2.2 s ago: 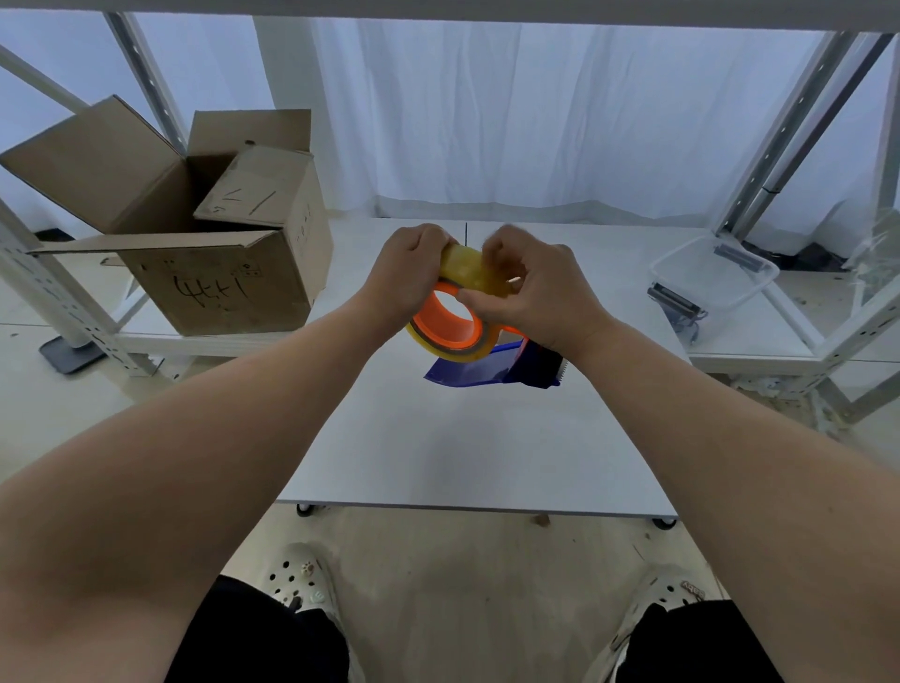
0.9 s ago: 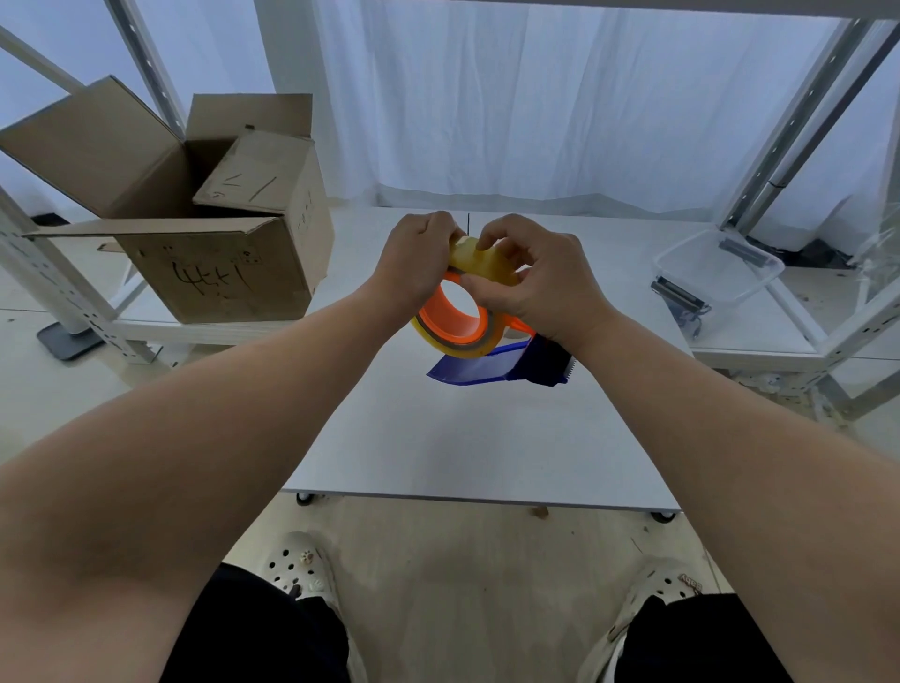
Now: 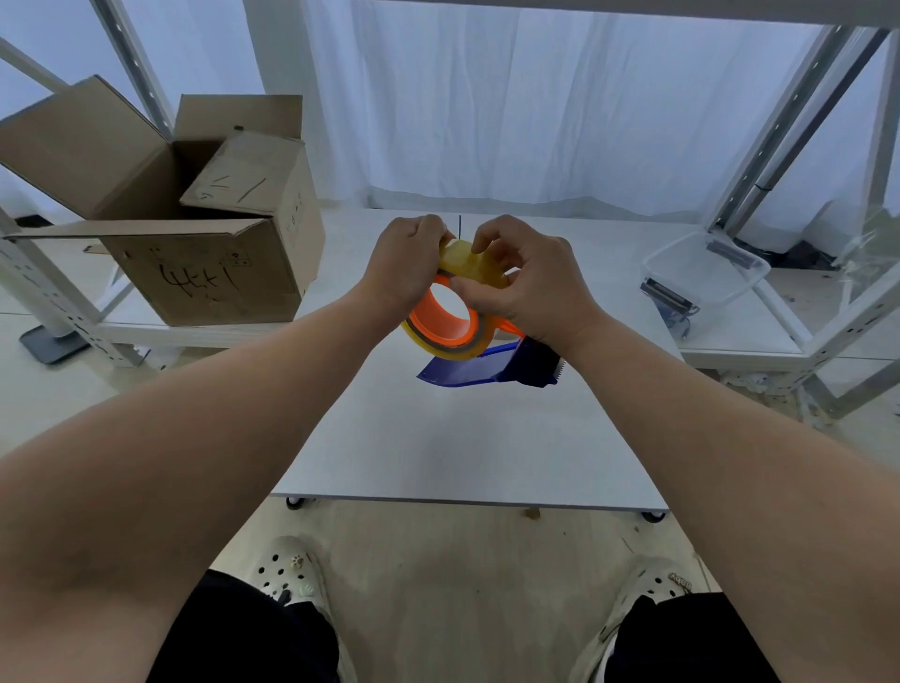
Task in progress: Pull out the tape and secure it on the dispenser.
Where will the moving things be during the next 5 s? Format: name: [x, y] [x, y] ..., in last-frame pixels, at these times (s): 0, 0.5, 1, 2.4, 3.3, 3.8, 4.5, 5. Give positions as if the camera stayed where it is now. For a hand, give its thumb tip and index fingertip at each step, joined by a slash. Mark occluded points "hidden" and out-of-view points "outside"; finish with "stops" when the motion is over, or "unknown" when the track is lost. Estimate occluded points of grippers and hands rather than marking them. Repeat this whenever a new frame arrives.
orange and blue tape dispenser with yellowish tape roll: [468, 321] [467, 319] [464, 316] [463, 311] [469, 316] [469, 319] [437, 342] [435, 362]
left hand: [433, 220]/[455, 251] [427, 218]/[451, 245] [425, 217]/[447, 244] [426, 212]/[448, 240] [428, 215]/[450, 244] [427, 216]/[447, 246] [420, 232]/[426, 265] [435, 257]/[436, 290]
right hand: [448, 280]/[472, 250] [444, 279]/[464, 245] [442, 275]/[459, 247] [448, 272]/[490, 276] [453, 276]/[496, 284] [447, 272]/[469, 268] [452, 272]/[435, 254] [451, 292]/[456, 285]

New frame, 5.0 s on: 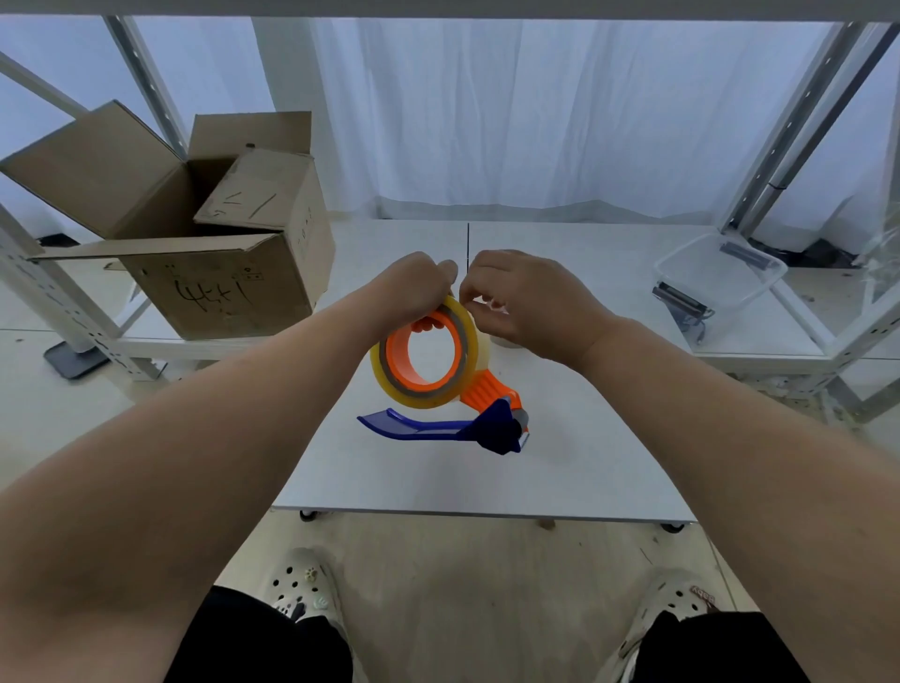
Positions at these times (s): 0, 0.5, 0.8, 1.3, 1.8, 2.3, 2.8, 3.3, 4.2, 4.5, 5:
orange and blue tape dispenser with yellowish tape roll: [444, 373] [456, 362] [451, 360] [455, 365] [461, 356] [468, 352] [465, 355] [470, 354] [470, 352] [465, 354] [459, 330]
left hand: [443, 268]/[444, 301] [452, 250]/[451, 292] [444, 249]/[448, 286] [450, 255]/[454, 292] [446, 247]/[457, 289] [442, 244]/[470, 277] [439, 247]/[462, 281] [445, 250]/[467, 279] [438, 253]/[457, 276] [435, 257]/[447, 280] [416, 247]/[431, 271]
right hand: [459, 304]/[465, 296] [480, 288]/[462, 275] [481, 299]/[466, 288] [481, 296]/[485, 290] [480, 290]/[461, 274] [482, 270]/[481, 278] [467, 282]/[452, 266] [477, 274]/[472, 282] [460, 268]/[459, 274] [462, 266]/[456, 277] [492, 245]/[489, 255]

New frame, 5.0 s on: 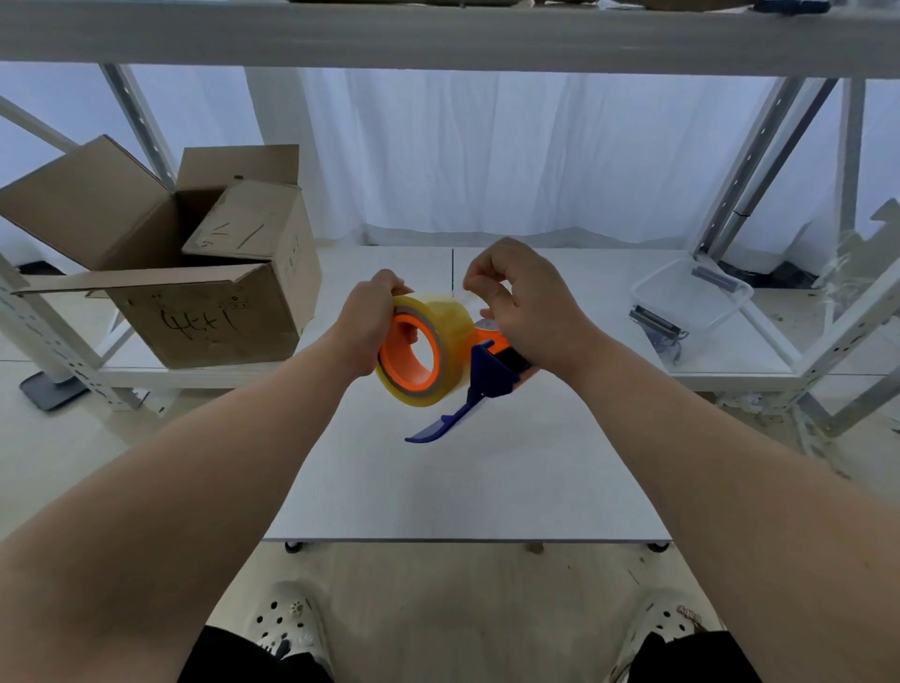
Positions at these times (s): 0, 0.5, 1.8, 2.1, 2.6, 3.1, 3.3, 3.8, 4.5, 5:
orange and blue tape dispenser with yellowish tape roll: [443, 359] [466, 366] [481, 304] [489, 311] [501, 374] [488, 360] [494, 356] [496, 361] [514, 347] [511, 370]
left hand: [400, 280]/[415, 303] [464, 302]/[455, 323] [457, 245]/[464, 242] [471, 263]/[482, 268] [462, 320]/[474, 322] [481, 299]/[487, 300] [490, 285]/[494, 290] [492, 289]/[496, 292] [490, 273]/[494, 276] [486, 273]/[487, 280]
right hand: [472, 279]/[470, 288] [496, 287]/[490, 298] [520, 267]/[487, 297] [507, 264]/[500, 246] [498, 333]/[479, 308] [531, 252]/[478, 275] [542, 245]/[483, 272] [540, 249]/[486, 280] [568, 241]/[512, 268] [533, 260]/[488, 290]

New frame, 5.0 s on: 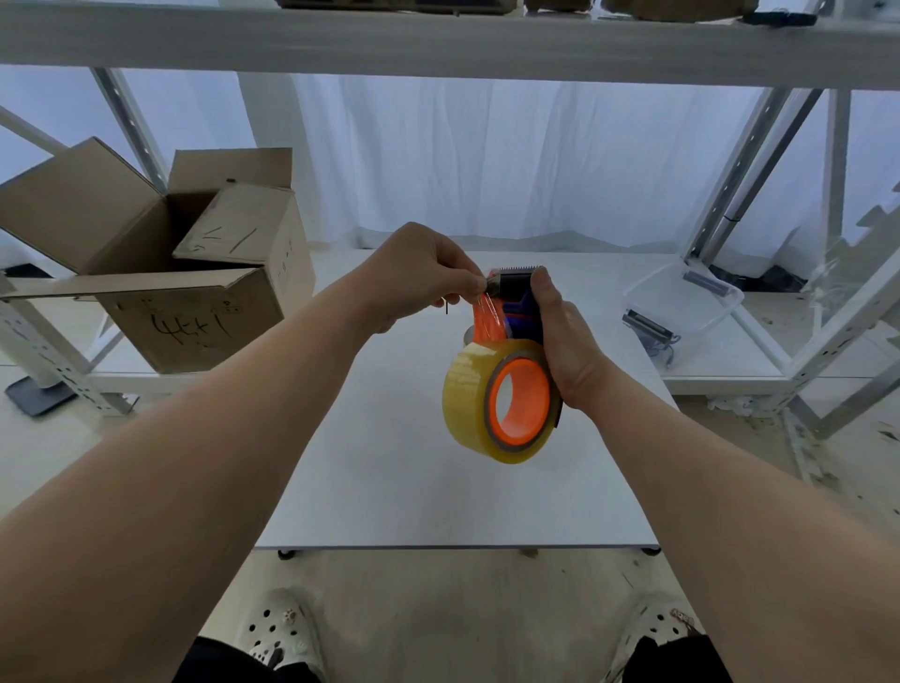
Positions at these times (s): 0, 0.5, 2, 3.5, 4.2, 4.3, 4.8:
orange and blue tape dispenser with yellowish tape roll: [505, 377] [503, 379] [502, 382] [445, 415] [443, 411] [445, 410] [453, 414]
left hand: [480, 280]/[482, 287] [484, 278]/[483, 286] [478, 259]/[482, 262] [467, 318]/[471, 320] [439, 312]/[452, 306] [426, 303]/[437, 286] [491, 370]/[451, 325]
right hand: [526, 268]/[482, 297] [529, 270]/[483, 308] [521, 271]/[468, 306] [473, 363]/[455, 350] [447, 329]/[449, 333] [450, 328]/[454, 334] [471, 323]/[473, 329]

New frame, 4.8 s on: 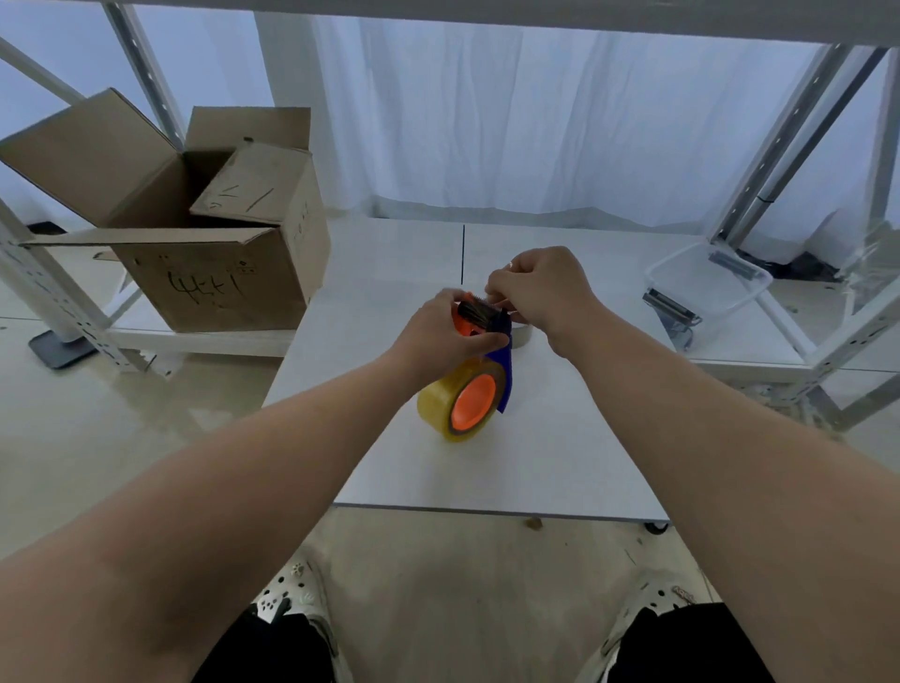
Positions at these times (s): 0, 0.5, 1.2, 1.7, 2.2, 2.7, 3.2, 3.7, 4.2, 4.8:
orange and blue tape dispenser with yellowish tape roll: [468, 379] [482, 384] [479, 385] [482, 385] [480, 386] [480, 387] [481, 388] [489, 387] [474, 387] [461, 385]
left hand: [509, 337]/[470, 290] [527, 345]/[503, 304] [519, 350]/[488, 306] [518, 349]/[480, 302] [517, 354]/[481, 307] [517, 353]/[480, 303] [515, 354]/[483, 309] [505, 367]/[483, 300] [468, 366]/[468, 318] [451, 360]/[447, 316]
right hand: [491, 286]/[493, 293] [530, 291]/[526, 294] [535, 278]/[532, 289] [528, 271]/[526, 282] [499, 269]/[497, 271] [522, 272]/[523, 277] [534, 306]/[529, 313] [512, 345]/[509, 344] [478, 333]/[476, 328] [478, 353]/[485, 309]

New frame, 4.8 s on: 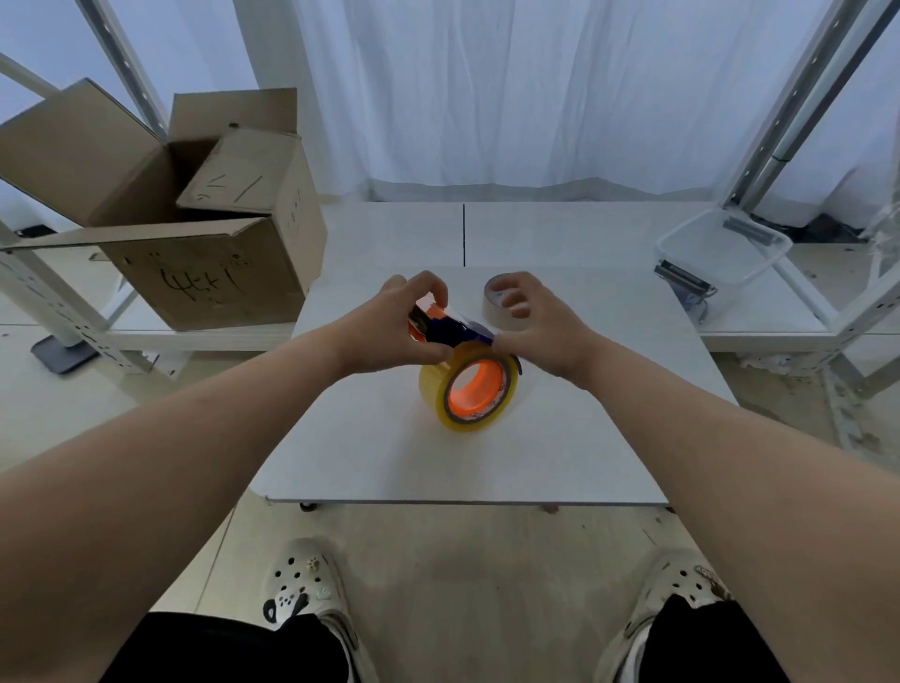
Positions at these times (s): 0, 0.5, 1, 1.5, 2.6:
orange and blue tape dispenser with yellowish tape roll: [468, 373] [463, 368] [507, 357] [575, 348] [543, 335]
small grey-brown tape roll: [501, 301] [501, 301] [501, 301] [506, 306] [452, 299]
left hand: [456, 348]/[450, 301] [451, 338]/[447, 295] [483, 272]/[457, 250] [480, 319]/[495, 305] [536, 329]/[524, 300]
right hand: [485, 339]/[490, 292] [479, 361]/[461, 308] [517, 348]/[508, 294] [589, 339]/[596, 305] [556, 310]/[575, 291]

